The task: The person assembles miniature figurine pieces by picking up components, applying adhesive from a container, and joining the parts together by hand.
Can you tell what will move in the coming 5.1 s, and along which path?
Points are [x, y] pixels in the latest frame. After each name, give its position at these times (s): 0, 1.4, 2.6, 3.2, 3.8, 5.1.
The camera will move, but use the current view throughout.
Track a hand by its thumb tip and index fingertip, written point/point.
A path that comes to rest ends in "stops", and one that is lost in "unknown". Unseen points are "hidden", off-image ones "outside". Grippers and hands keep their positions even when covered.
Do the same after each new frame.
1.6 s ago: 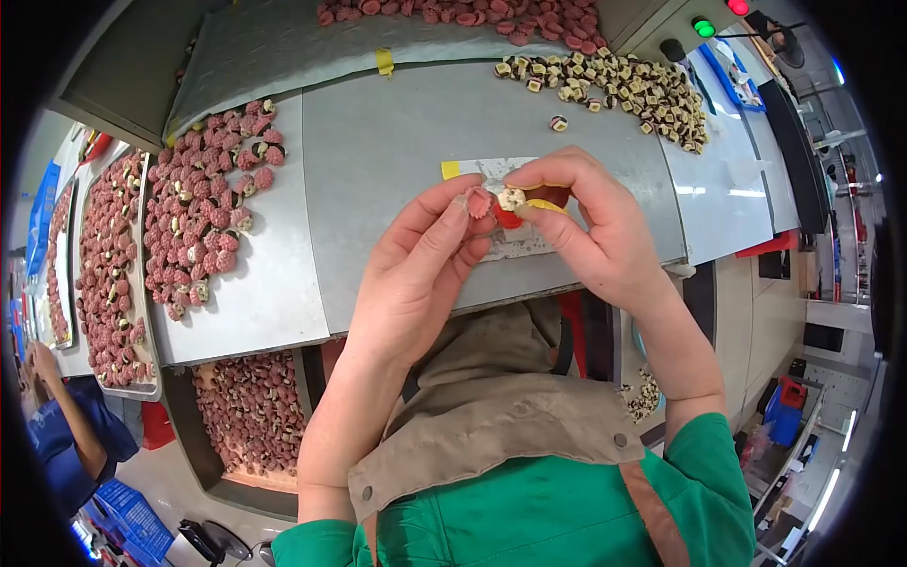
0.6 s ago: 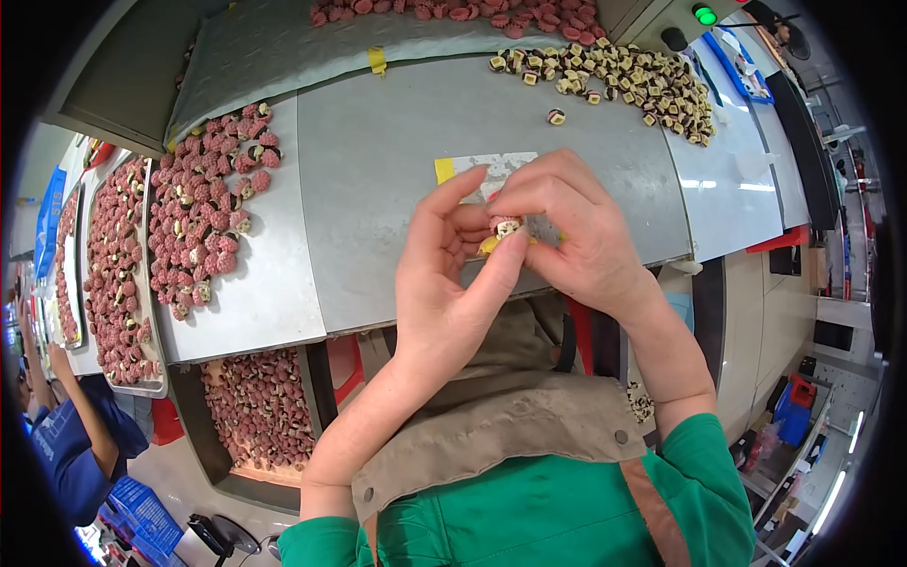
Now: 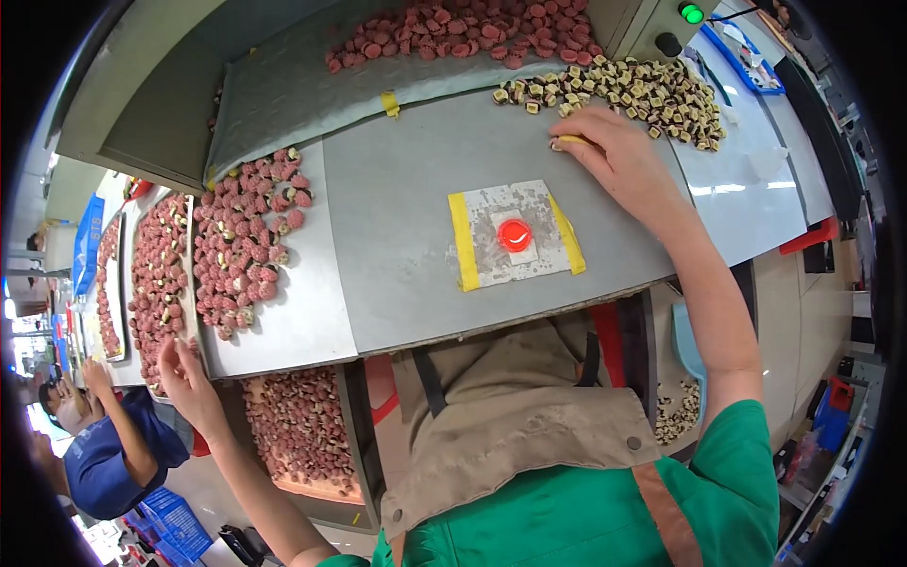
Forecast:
cream and brown figurine head: [556, 143] [559, 170] [501, 238] [498, 237] [460, 238] [484, 265]
pink bumpy figurine cap: hidden [369, 95] [451, 236] [444, 235] [453, 236] [479, 257]
left hand: [179, 346]/[175, 338] [377, 103]/[363, 75] [428, 242]/[437, 209] [417, 242]/[436, 206] [440, 251]/[454, 220] [459, 266]/[435, 207]
right hand: [570, 145]/[562, 125] [574, 185]/[562, 155] [526, 247]/[509, 225] [525, 241]/[506, 224] [481, 255]/[468, 232] [477, 279]/[467, 246]

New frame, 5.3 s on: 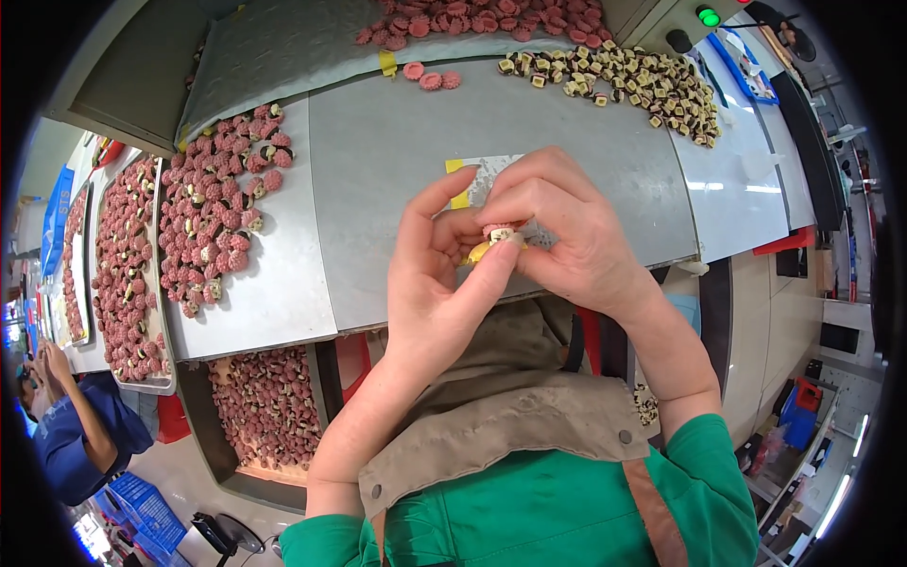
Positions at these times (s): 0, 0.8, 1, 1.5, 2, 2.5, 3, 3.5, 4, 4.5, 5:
pink bumpy figurine cap: [412, 69] [412, 69] [412, 69] [409, 87] [427, 135] [450, 201] [449, 196] [454, 198] [458, 198] [454, 200] [485, 214]
cream and brown figurine head: hidden hidden hidden [594, 172] [596, 197] [600, 185] [539, 202] [507, 206] [507, 206] [456, 202] [489, 218]
left hand: [503, 243]/[460, 173] [147, 336]/[144, 332] [157, 301]/[138, 289] [448, 86]/[429, 79] [389, 152]/[387, 142] [446, 205]/[460, 168] [414, 203]/[444, 167] [417, 207]/[440, 167] [419, 200]/[449, 172] [421, 199]/[456, 173] [458, 215]/[444, 161]
right hand: [496, 242]/[489, 220] [556, 85]/[553, 66] [556, 111]/[549, 88] [612, 194]/[594, 154] [610, 208]/[601, 183] [614, 203]/[606, 172] [552, 215]/[543, 182] [529, 221]/[515, 195] [532, 213]/[510, 194] [488, 206]/[465, 182] [484, 227]/[480, 185]

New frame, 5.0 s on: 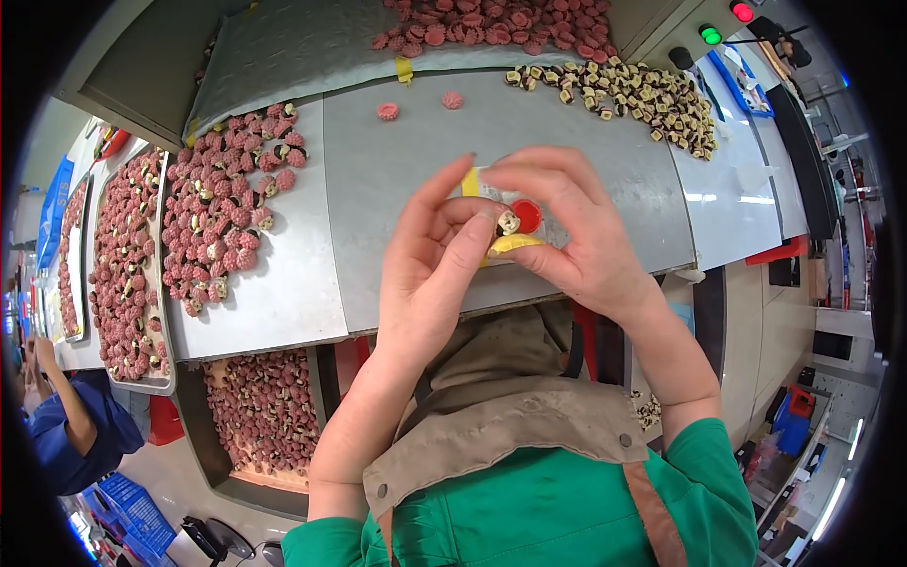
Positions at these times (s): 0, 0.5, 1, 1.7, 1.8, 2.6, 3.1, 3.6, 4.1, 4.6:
pink bumpy figurine cap: [387, 111] [387, 111] [387, 111] [437, 189] [450, 205] [483, 228] [484, 219] [479, 222] [497, 220] [519, 229]
cream and brown figurine head: hidden hidden [611, 105] [610, 175] [609, 175] [526, 210] [528, 212] [511, 222] [523, 222] [539, 236]
left hand: [481, 219]/[465, 166] [521, 242]/[480, 168] [146, 332]/[134, 328] [464, 183]/[464, 156] [481, 206]/[481, 173] [498, 239]/[494, 198] [472, 221]/[488, 189] [478, 220]/[494, 195] [497, 228]/[503, 197] [519, 233]/[494, 183]
right hand: [505, 231]/[504, 191] [510, 238]/[511, 214] [619, 116]/[620, 101] [626, 194]/[622, 159] [623, 193]/[620, 161] [543, 226]/[533, 203] [550, 223]/[537, 201] [535, 231]/[523, 204] [534, 237]/[537, 210] [527, 257]/[533, 216]

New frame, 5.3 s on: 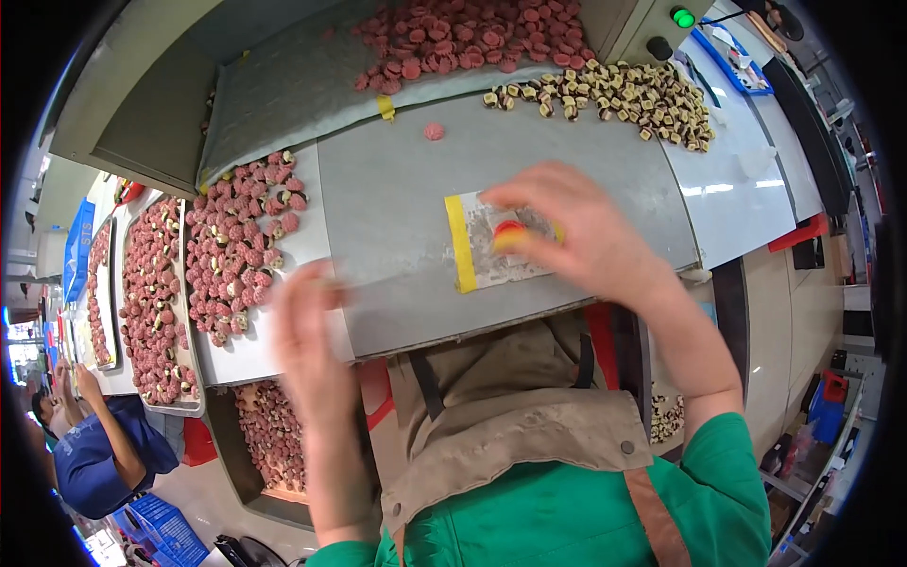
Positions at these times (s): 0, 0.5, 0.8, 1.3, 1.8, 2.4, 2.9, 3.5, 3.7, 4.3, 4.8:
pink bumpy figurine cap: [434, 132] [434, 132] [434, 165] [436, 232] [452, 244] [455, 243] [453, 242] [468, 242] [485, 248] [428, 265] hidden
cream and brown figurine head: hidden [511, 112] [540, 155] [549, 159] [502, 233] [502, 240] [458, 247] [465, 248] [479, 257] [421, 274] hidden
left hand: [300, 293]/[306, 269] [226, 280]/[215, 262] [430, 144]/[442, 120] [417, 233]/[434, 206] [416, 252]/[436, 218] [422, 254]/[441, 217] [416, 253]/[441, 222] [439, 260]/[444, 226] [450, 258]/[437, 210] [408, 279]/[391, 233] [177, 340]/[154, 330]
right hand: [512, 233]/[507, 204] [522, 120]/[523, 103] [556, 168]/[547, 144] [565, 171]/[558, 146] [528, 235]/[511, 219] [531, 245]/[509, 229] [484, 251]/[465, 231] [477, 264]/[472, 235] [469, 277]/[471, 240] [477, 269]/[463, 241] [491, 111]/[489, 93]

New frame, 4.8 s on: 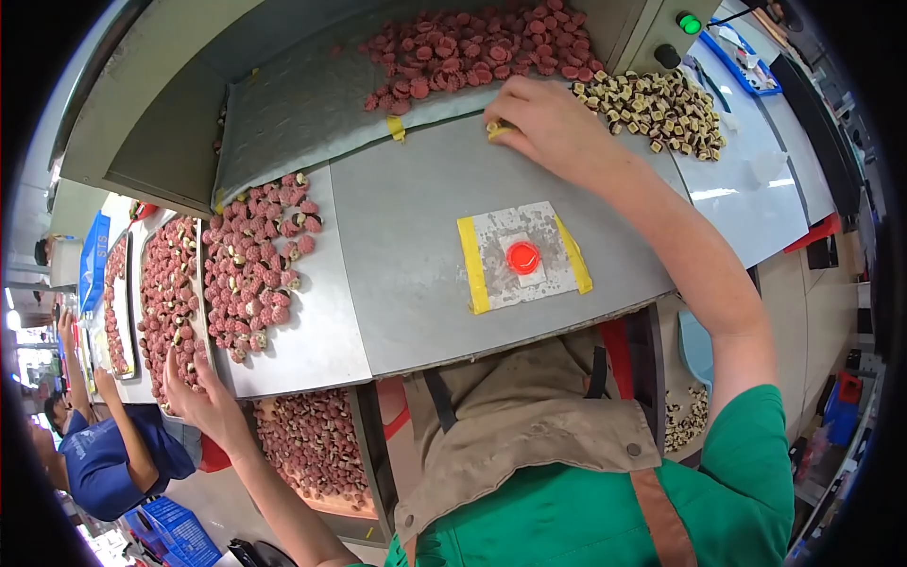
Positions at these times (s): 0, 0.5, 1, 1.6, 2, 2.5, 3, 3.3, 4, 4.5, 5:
cream and brown figurine head: [493, 129] [566, 199] [569, 203] [517, 270] [517, 261] [502, 275] [495, 275] [500, 286] [481, 299] hidden hidden
pink bumpy figurine cap: hidden hidden [487, 261] [473, 270] [478, 270] [487, 279] [484, 278] [489, 283] [478, 292] hidden hidden
cream and brown figurine head: hidden [561, 160] [561, 160] [561, 160] [561, 160] [561, 160] [561, 160] [561, 160] [561, 160] [548, 158] [569, 191]
left hand: [199, 356]/[176, 345] [401, 117]/[396, 102] [460, 258]/[477, 232] [450, 279]/[463, 242] [456, 280]/[468, 243] [463, 282]/[485, 257] [477, 295]/[478, 264] [474, 283]/[480, 249] [478, 309]/[446, 248] [202, 343]/[186, 329] [361, 100]/[351, 85]
right hand: [501, 136]/[499, 118] [568, 215]/[569, 194] [581, 213]/[574, 193] [533, 278]/[520, 258] [538, 268]/[523, 252] [518, 280]/[501, 258] [505, 293]/[501, 263] [502, 302]/[501, 267] [499, 301]/[487, 277] [559, 170]/[554, 156] [576, 207]/[561, 179]

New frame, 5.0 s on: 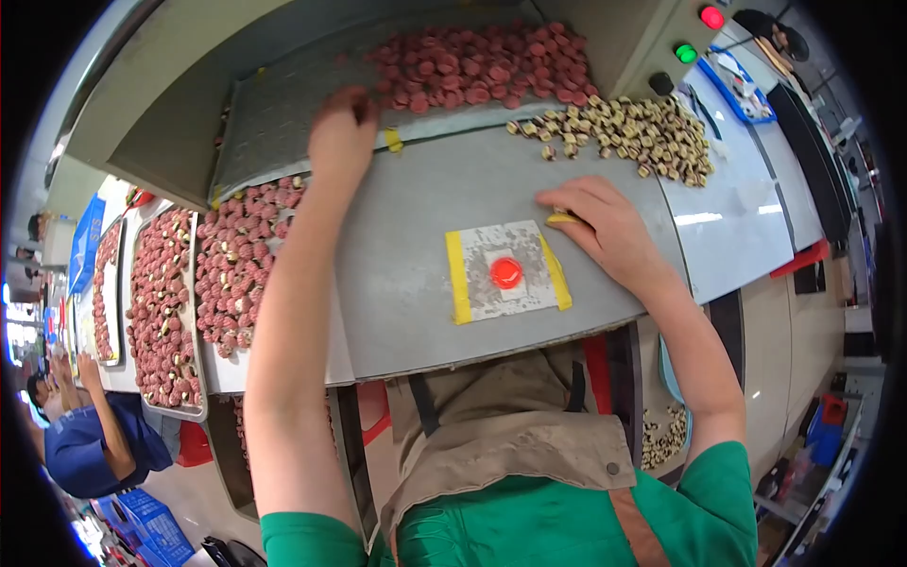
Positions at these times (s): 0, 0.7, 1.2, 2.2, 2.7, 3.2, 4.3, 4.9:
cream and brown figurine head: [558, 210] [534, 252] [504, 272] [470, 281] [472, 283] [500, 300] hidden hidden
pink bumpy figurine cap: hidden [457, 277] [455, 278] [457, 285] [457, 287] [491, 296] hidden hidden
left hand: [366, 108]/[357, 92] [451, 282]/[462, 253] [431, 283]/[451, 251] [436, 285]/[456, 260] [436, 284]/[456, 259] [492, 306]/[461, 245] [204, 301]/[189, 282] [465, 170]/[469, 150]
right hand: [563, 225]/[550, 198] [547, 259]/[541, 240] [518, 282]/[503, 267] [487, 286]/[462, 272] [478, 302]/[468, 276] [492, 317]/[480, 291] [720, 247]/[713, 243] [745, 191]/[755, 196]

